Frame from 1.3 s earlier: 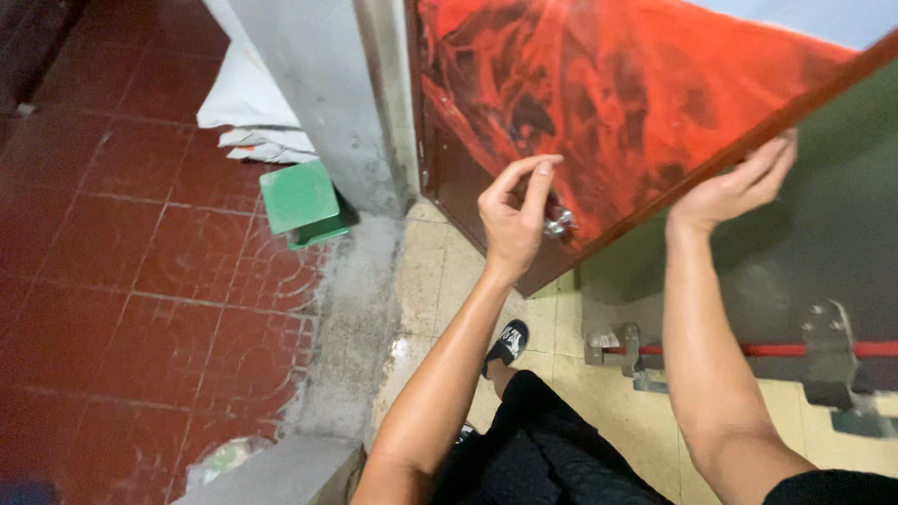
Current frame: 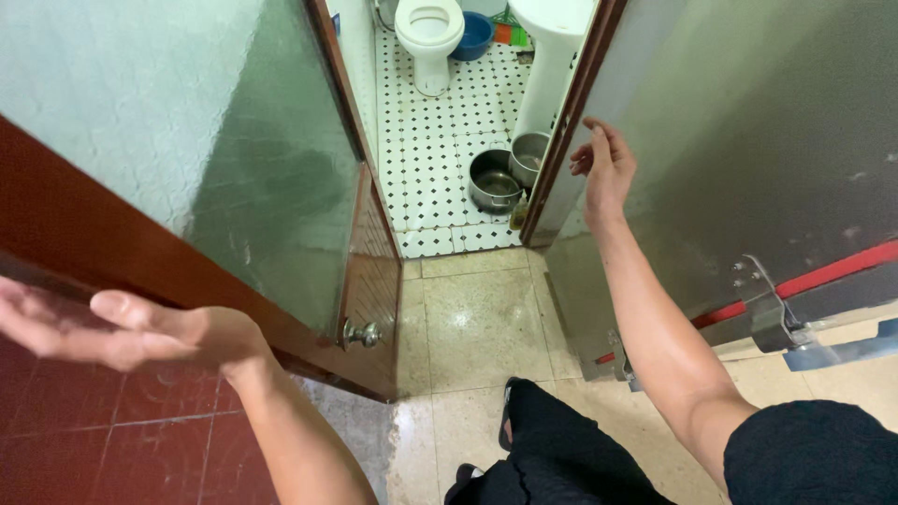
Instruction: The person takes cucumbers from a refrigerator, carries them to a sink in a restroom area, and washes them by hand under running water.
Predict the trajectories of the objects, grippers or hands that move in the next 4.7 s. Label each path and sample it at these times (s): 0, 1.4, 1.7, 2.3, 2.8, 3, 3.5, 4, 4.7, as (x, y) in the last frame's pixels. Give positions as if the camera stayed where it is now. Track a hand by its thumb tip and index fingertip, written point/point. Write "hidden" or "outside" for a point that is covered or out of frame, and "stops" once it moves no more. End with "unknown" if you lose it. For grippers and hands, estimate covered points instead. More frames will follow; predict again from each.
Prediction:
brown wooden door with glass panel: (246, 210) (278, 48) stops
left hand: (100, 305)/(4, 307) outside outside outside outside outside outside/(580, 12) (575, 9)/(583, 20) outside/(580, 15)
right hand: (599, 130)/(587, 122) outside outside outside outside outside outside outside outside/(567, 7)

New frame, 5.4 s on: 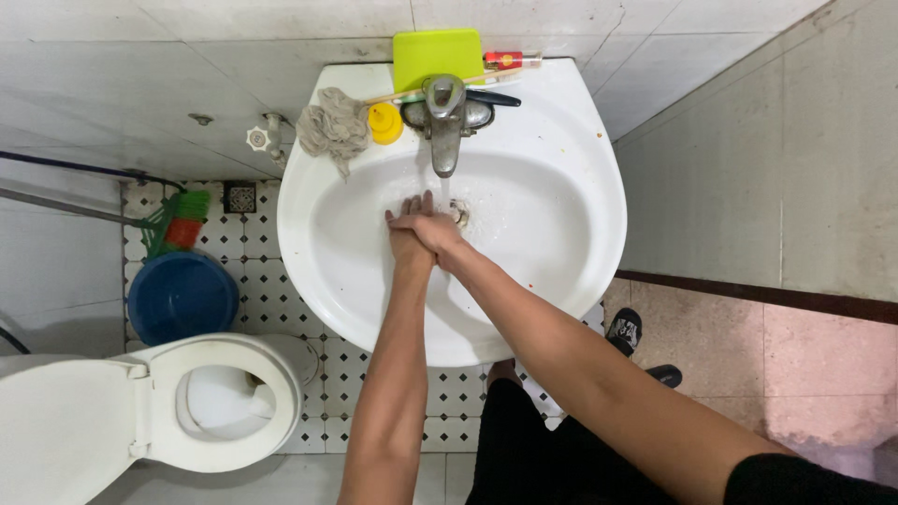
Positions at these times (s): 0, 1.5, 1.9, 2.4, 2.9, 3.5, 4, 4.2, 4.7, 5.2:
left hand: (441, 233)/(428, 193) (428, 209)/(420, 199) (451, 247)/(446, 252) (573, 339)/(537, 318) outside/(589, 496) outside/(557, 498) (481, 409)/(432, 375) (411, 432)/(364, 399) (310, 420)/(256, 400) (18, 442)/outside
right hand: (398, 221)/(411, 214) (461, 184)/(437, 133) (474, 224)/(494, 237) (536, 261)/(522, 241) (572, 304)/(570, 286) (568, 289)/(571, 274) (512, 295)/(480, 266) (446, 293)/(430, 270) (330, 320)/(330, 305) (106, 321)/(114, 306)

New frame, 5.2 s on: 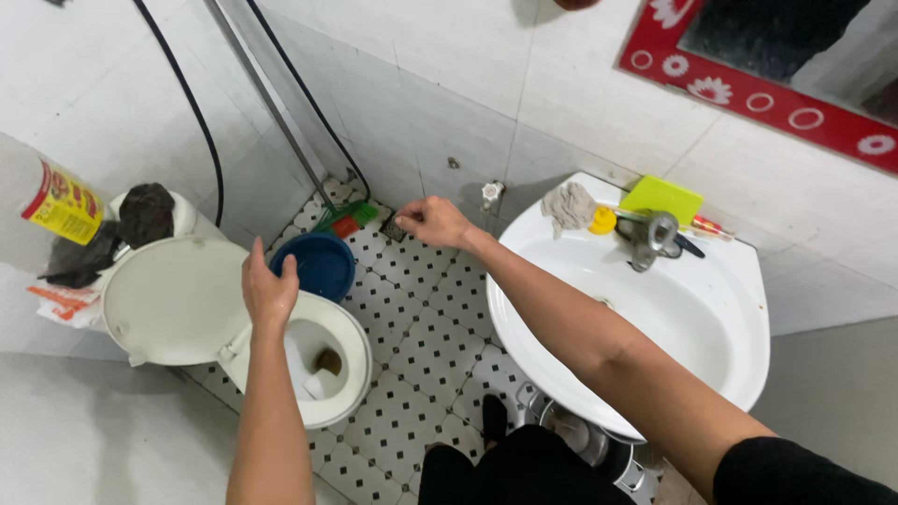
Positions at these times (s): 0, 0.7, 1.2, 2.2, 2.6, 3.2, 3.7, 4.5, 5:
white toilet lid: (180, 299) (202, 302) (267, 349) (302, 338) stops
left hand: (293, 258)/(258, 237) (191, 278)/(142, 268) (287, 342)/(276, 323) (90, 278)/(103, 273) (54, 291)/(74, 286) (65, 296)/(88, 292) (214, 224)/(231, 224) (501, 258)/(513, 259) (582, 237)/(576, 274)
right hand: (400, 221)/(400, 218) (276, 173)/(281, 175) (279, 205)/(281, 206) (143, 258)/(131, 244) (125, 262)/(140, 260) (135, 267)/(138, 261) (257, 207)/(259, 200) (607, 300)/(602, 293) (737, 367)/(736, 366)

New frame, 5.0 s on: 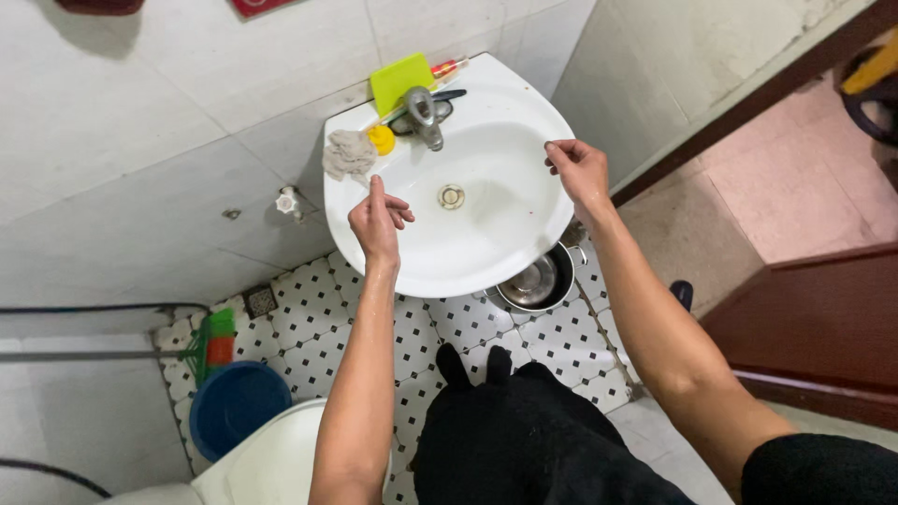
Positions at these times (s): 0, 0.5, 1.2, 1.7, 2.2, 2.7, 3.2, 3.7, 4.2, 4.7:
left hand: (376, 181)/(404, 208) (404, 181)/(426, 190) (435, 178)/(435, 179) (650, 169)/(648, 151) outside/(897, 174) outside outside outside outside outside
right hand: (549, 150)/(548, 149) (472, 207)/(463, 200) (463, 182)/(459, 183) (728, 180)/(729, 176) outside outside outside outside outside outside

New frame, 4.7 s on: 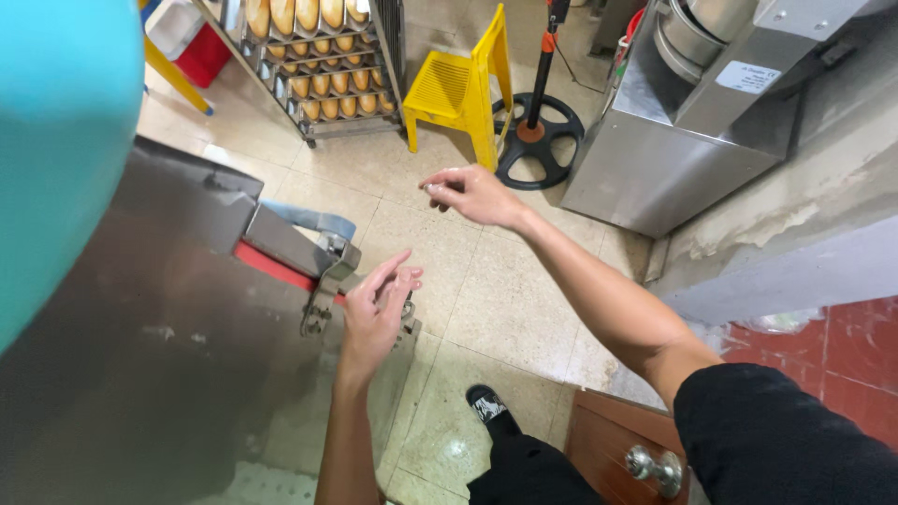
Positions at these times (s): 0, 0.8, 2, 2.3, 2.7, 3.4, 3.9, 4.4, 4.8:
left hand: (407, 274)/(408, 253) (510, 171)/(517, 151) outside outside outside outside outside outside outside
right hand: (433, 193)/(423, 188) (602, 178)/(602, 160) outside outside outside outside outside outside outside

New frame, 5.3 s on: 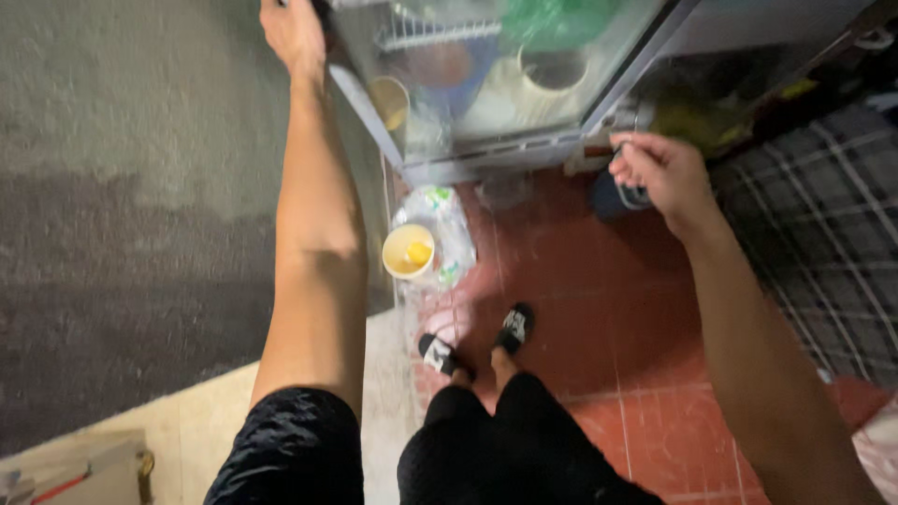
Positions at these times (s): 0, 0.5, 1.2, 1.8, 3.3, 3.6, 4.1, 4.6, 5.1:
lower glass refrigerator door: (484, 70) (493, 127) (615, 61) stops
green plastic bag: (554, 20) (554, 20) (554, 20) (554, 20) (575, 9) outside outside outside outside
left hand: outside (354, 161)/(346, 167) (444, 150)/(452, 137) (433, 19)/(432, 7) (474, 58)/(472, 41) (471, 56)/(471, 42) (480, 81)/(479, 63) (477, 69)/(472, 72) (493, 48)/(487, 42)
right hand: (628, 148)/(612, 142) (552, 122)/(541, 111) (535, 71)/(547, 42) (531, 8)/(535, 20) outside (568, 0)/outside outside (443, 18)/(439, 15) (518, 18)/(529, 3)

